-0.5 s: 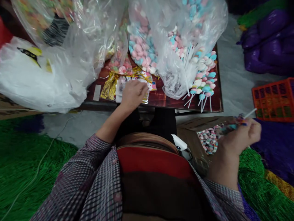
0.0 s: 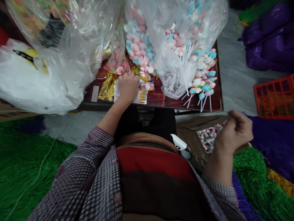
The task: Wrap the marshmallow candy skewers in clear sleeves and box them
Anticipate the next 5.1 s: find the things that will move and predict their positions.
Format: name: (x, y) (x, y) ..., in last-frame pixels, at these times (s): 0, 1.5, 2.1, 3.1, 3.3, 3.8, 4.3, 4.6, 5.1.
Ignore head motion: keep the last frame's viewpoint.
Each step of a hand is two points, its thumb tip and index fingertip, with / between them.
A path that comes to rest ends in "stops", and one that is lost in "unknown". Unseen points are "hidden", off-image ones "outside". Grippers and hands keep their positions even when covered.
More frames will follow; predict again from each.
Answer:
clear printed candy sleeve: hidden (157, 89) (159, 91) (153, 82) (153, 81) (151, 82) (151, 92) (152, 93) (164, 96)
marshmallow skewer with blue ends: hidden hidden hidden (208, 84) (207, 85) (214, 83) (189, 89) (183, 94) (186, 56)
left hand: (140, 81)/(139, 83) (155, 85)/(144, 96) (156, 85)/(148, 95) (151, 83)/(146, 88) (148, 83)/(145, 87) (146, 86)/(143, 90) (143, 92)/(143, 92) (144, 95)/(145, 96) (153, 98)/(153, 98)

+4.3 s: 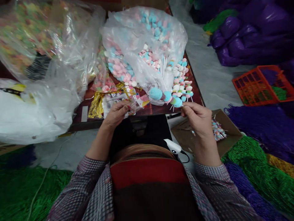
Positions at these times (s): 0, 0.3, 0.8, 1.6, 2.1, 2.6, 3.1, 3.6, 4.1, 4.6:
clear printed candy sleeve: (136, 104) (137, 105) (146, 107) (138, 104) (137, 104) (139, 105) (139, 108) (141, 109) (131, 104) (115, 89)
marshmallow skewer with blue ends: (167, 97) (164, 102) (154, 74) (176, 85) (163, 104) (162, 103) (162, 106) (160, 109) (156, 110) (137, 102)
left hand: (127, 107)/(130, 106) (130, 109)/(131, 109) (138, 110)/(139, 109) (129, 104)/(131, 104) (128, 105)/(130, 105) (131, 105)/(132, 105) (132, 106)/(134, 106) (134, 105)/(136, 106) (114, 92)/(132, 92) (126, 85)/(137, 87)
right hand: (181, 106)/(178, 106) (180, 109)/(177, 111) (169, 98)/(163, 102) (179, 104)/(174, 107) (181, 108)/(177, 110) (180, 108)/(178, 108) (179, 109)/(177, 109) (177, 109)/(177, 110) (168, 113)/(169, 115) (155, 114)/(155, 114)

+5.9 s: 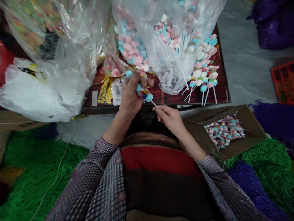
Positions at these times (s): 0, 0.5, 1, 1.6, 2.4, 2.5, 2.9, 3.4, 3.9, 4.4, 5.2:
clear printed candy sleeve: (129, 75) (124, 74) (126, 81) (139, 70) (159, 79) (159, 78) (151, 68) (148, 69) (138, 67) (129, 89) (146, 67)
marshmallow skewer with blue ends: (139, 88) (136, 90) (135, 89) (141, 76) (157, 81) (158, 81) (150, 71) (148, 72) (141, 72) (131, 89) (148, 73)
left hand: (139, 69)/(145, 81) (129, 69)/(140, 74) (125, 74)/(139, 72) (147, 85)/(152, 83) (154, 92)/(155, 93) (154, 91)/(155, 93) (147, 85)/(150, 85) (150, 87)/(150, 88) (142, 90)/(139, 95) (151, 100)/(147, 102) (156, 88)/(154, 98)
right hand: (153, 108)/(150, 109) (150, 111)/(146, 115) (153, 108)/(148, 107) (159, 97)/(155, 94) (154, 92)/(156, 97) (154, 92)/(156, 97) (152, 96)/(152, 98) (145, 103)/(148, 108) (149, 102)/(151, 105) (154, 95)/(153, 99) (155, 97)/(152, 103)

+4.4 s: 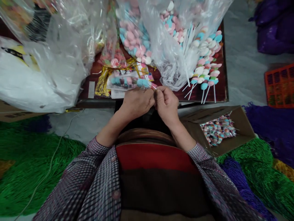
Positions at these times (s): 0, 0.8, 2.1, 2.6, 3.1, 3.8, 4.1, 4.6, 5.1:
clear printed candy sleeve: (129, 82) (150, 58) (166, 86) (172, 84) (165, 87) (162, 86) (161, 86) (162, 86) (166, 73)
marshmallow skewer with blue ends: (131, 82) (151, 65) (165, 88) (171, 86) (164, 89) (162, 87) (161, 87) (161, 87) (165, 76)
left hand: (151, 95)/(147, 97) (159, 81)/(155, 92) (165, 95)/(161, 105) (165, 97)/(157, 104) (164, 98)/(160, 102) (159, 97)/(155, 99) (159, 97)/(155, 98) (162, 96)/(157, 98) (162, 91)/(156, 99)
right hand: (156, 89)/(154, 94) (157, 91)/(153, 97) (174, 66)/(164, 71) (186, 59)/(178, 59) (175, 70)/(166, 65) (169, 78)/(168, 71) (168, 78)/(165, 73) (168, 78)/(163, 73) (168, 75)/(163, 68)

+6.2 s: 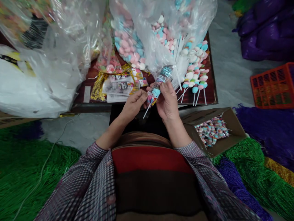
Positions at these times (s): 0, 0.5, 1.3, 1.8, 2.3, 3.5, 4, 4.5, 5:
clear printed candy sleeve: (160, 82) (161, 82) (164, 83) (162, 83) (133, 85) (141, 95) (143, 98) (138, 94) (140, 95)
marshmallow skewer with blue ends: (159, 83) (161, 83) (164, 84) (161, 85) (134, 86) (141, 96) (144, 100) (139, 95) (140, 96)
left hand: (149, 93)/(147, 101) (152, 96)/(149, 97) (152, 98)/(150, 91) (144, 97)/(145, 92) (126, 70)/(128, 70) (136, 73)/(140, 76) (139, 78)/(145, 79) (131, 68)/(136, 74) (135, 68)/(140, 72)
right hand: (160, 86)/(156, 76) (162, 84)/(157, 78) (165, 84)/(157, 76) (161, 83)/(157, 76) (153, 103)/(148, 98) (153, 108)/(145, 104) (147, 107)/(149, 106) (152, 105)/(147, 106) (140, 105)/(142, 112)

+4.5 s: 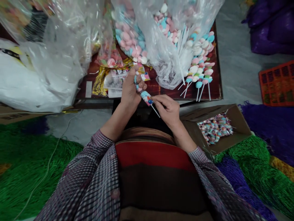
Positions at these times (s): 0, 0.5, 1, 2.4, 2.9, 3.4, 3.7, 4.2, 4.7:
clear printed candy sleeve: (140, 88) (141, 89) (147, 73) (147, 70) (147, 74) (166, 88) (157, 86) (106, 64) (104, 65)
marshmallow skewer with blue ends: (140, 90) (142, 90) (148, 74) (147, 73) (147, 76) (165, 89) (156, 87) (107, 67) (104, 67)
left hand: (132, 61)/(137, 68) (136, 61)/(141, 65) (150, 78)/(158, 85) (160, 78)/(160, 74) (159, 87)/(153, 98) (160, 100)/(156, 101) (153, 97)/(151, 105) (116, 77)/(118, 85) (114, 75)/(116, 84)
right hand: (154, 100)/(149, 101) (142, 99)/(143, 107) (149, 97)/(149, 104) (153, 99)/(149, 104) (162, 92)/(159, 93) (156, 87)/(159, 87) (146, 89)/(149, 85) (137, 69)/(138, 74) (137, 71)/(137, 73)

